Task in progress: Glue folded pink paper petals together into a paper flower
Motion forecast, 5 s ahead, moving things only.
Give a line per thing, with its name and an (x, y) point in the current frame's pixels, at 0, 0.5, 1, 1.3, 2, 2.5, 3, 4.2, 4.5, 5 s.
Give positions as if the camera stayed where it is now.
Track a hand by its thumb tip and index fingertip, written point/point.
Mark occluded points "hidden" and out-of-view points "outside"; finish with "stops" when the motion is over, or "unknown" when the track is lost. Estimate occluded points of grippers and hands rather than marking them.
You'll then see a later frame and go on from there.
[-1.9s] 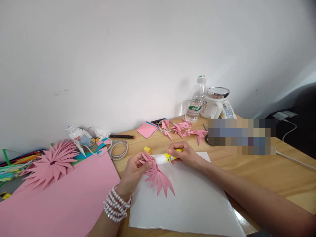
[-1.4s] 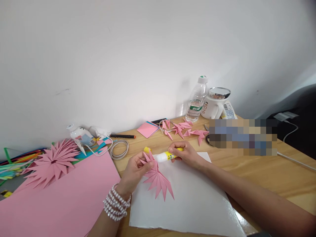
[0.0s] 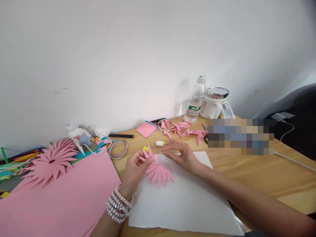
partly assembled pink paper flower: (157, 169) (157, 170) (158, 170) (153, 166) (155, 171) (156, 172) (158, 175) stops
folded pink paper petal: hidden hidden hidden hidden (180, 129) (166, 151) (162, 157) (160, 156) stops
left hand: (164, 156)/(161, 157) (167, 159)/(162, 160) (167, 159)/(164, 159) (161, 156)/(158, 155) (164, 158)/(161, 152) (165, 160)/(162, 156) (169, 163)/(164, 161) (170, 162)/(164, 163) stops
right hand: (174, 152)/(172, 152) (172, 158)/(167, 158) (171, 159)/(166, 158) (178, 147)/(174, 147) (189, 129)/(189, 126) (178, 143)/(176, 144) (172, 153)/(172, 155) (171, 165)/(172, 161) stops

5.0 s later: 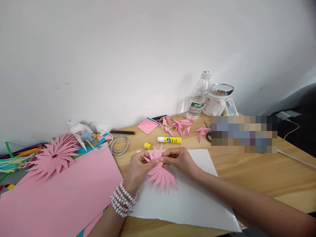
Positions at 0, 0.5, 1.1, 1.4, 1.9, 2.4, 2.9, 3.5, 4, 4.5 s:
partly assembled pink paper flower: (161, 170) (161, 170) (160, 170) (161, 171) (163, 174) (163, 171) (158, 157) (161, 165) stops
left hand: (171, 159)/(165, 161) (171, 159)/(165, 162) (169, 157)/(163, 164) (167, 153)/(165, 164) (174, 162)/(166, 168) (172, 160)/(165, 166) (170, 162)/(166, 155) (164, 166)/(172, 167) (164, 167)/(172, 169) (166, 164)/(172, 165)
right hand: (171, 160)/(172, 160) (170, 160)/(171, 161) (171, 166)/(173, 160) (171, 166)/(173, 156) (171, 167)/(173, 158) (170, 168)/(170, 161) (175, 158)/(178, 154) (194, 175)/(183, 180) (187, 176)/(176, 177) (180, 167)/(174, 169)

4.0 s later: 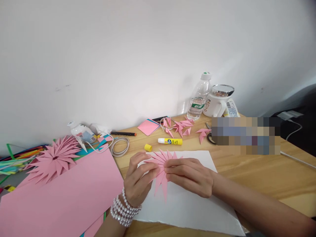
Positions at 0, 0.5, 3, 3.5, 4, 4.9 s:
partly assembled pink paper flower: (161, 167) (160, 166) (152, 168) (151, 165) (150, 165) (150, 163)
yellow and white glue stick: (170, 141) (170, 141) (170, 141) (170, 141) (170, 141) (166, 136)
left hand: (164, 169)/(172, 171) (167, 166)/(172, 167) (164, 157)/(159, 163) (160, 154)/(158, 160) (159, 153)/(157, 161) (157, 151)/(155, 156)
right hand: (188, 178)/(177, 179) (181, 169)/(175, 171) unknown

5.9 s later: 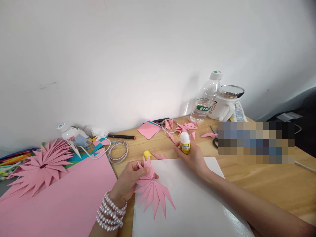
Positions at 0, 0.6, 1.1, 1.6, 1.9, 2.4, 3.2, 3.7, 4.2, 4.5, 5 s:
partly assembled pink paper flower: (153, 186) (155, 178) (155, 182) (155, 183) (157, 183) (157, 184) (157, 185) (158, 182) (157, 179) stops
yellow and white glue stick: (185, 143) (171, 160) (169, 166) (170, 170) (172, 166) (173, 164) (173, 167) (173, 167) (175, 163) (171, 166) (171, 166)
right hand: (185, 147)/(188, 147) (183, 156)/(181, 164) (179, 166)/(178, 164) (179, 173)/(179, 165) (180, 169)/(180, 162) (180, 166)/(181, 159) (181, 168)/(182, 163) (183, 169)/(182, 163) (184, 165)/(186, 162) (183, 168)/(182, 170) (183, 169)/(182, 171)

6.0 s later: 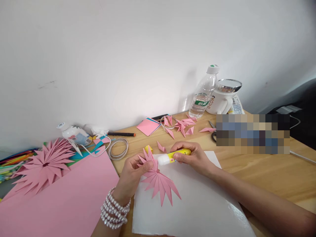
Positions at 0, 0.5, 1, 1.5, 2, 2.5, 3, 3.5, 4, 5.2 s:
partly assembled pink paper flower: (157, 177) (157, 172) (157, 171) (157, 173) (156, 169) (157, 170) (160, 174) (162, 183) (163, 175) (163, 177)
yellow and white glue stick: (173, 157) (173, 158) (173, 158) (173, 162) (174, 141) (170, 141) (175, 144) stops
folded pink paper petal: (161, 147) (161, 147) (161, 147) (161, 147) (161, 147) (161, 147) (158, 150) (170, 150) (163, 153) (169, 158)
left hand: (163, 160)/(160, 164) (164, 159)/(161, 162) (164, 158)/(161, 161) (164, 158)/(162, 162) (162, 157)/(160, 160) (163, 157)/(160, 162) (168, 161)/(164, 164) (166, 167)/(164, 169) (168, 162)/(166, 165) (171, 164)/(168, 168)
right hand: (184, 155)/(182, 154) (183, 153)/(182, 157) (183, 154)/(182, 155) (183, 158)/(183, 158) (193, 139)/(186, 139) (183, 145)/(177, 145) (179, 152)/(172, 152) (181, 149)/(185, 149) (180, 156)/(180, 154) (181, 159)/(178, 158)

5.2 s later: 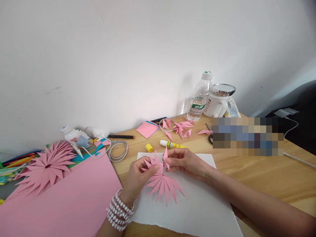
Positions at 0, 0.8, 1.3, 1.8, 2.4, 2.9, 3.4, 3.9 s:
partly assembled pink paper flower: (161, 178) (162, 179) (162, 179) (163, 179) (163, 178) (164, 178) (165, 182) (165, 183)
left hand: (169, 165)/(166, 169) (170, 167)/(165, 171) (170, 167)/(163, 174) (171, 167)/(166, 173) (171, 166)/(166, 170) (172, 166)/(167, 171) (175, 169)/(164, 178) (175, 172)/(168, 177)
right hand: (178, 160)/(176, 159) (174, 169)/(175, 168) (174, 170)/(175, 167) (172, 168)/(177, 169) (173, 177)/(173, 167) (171, 173)/(178, 167) (171, 177)/(176, 164) (171, 181)/(176, 165)

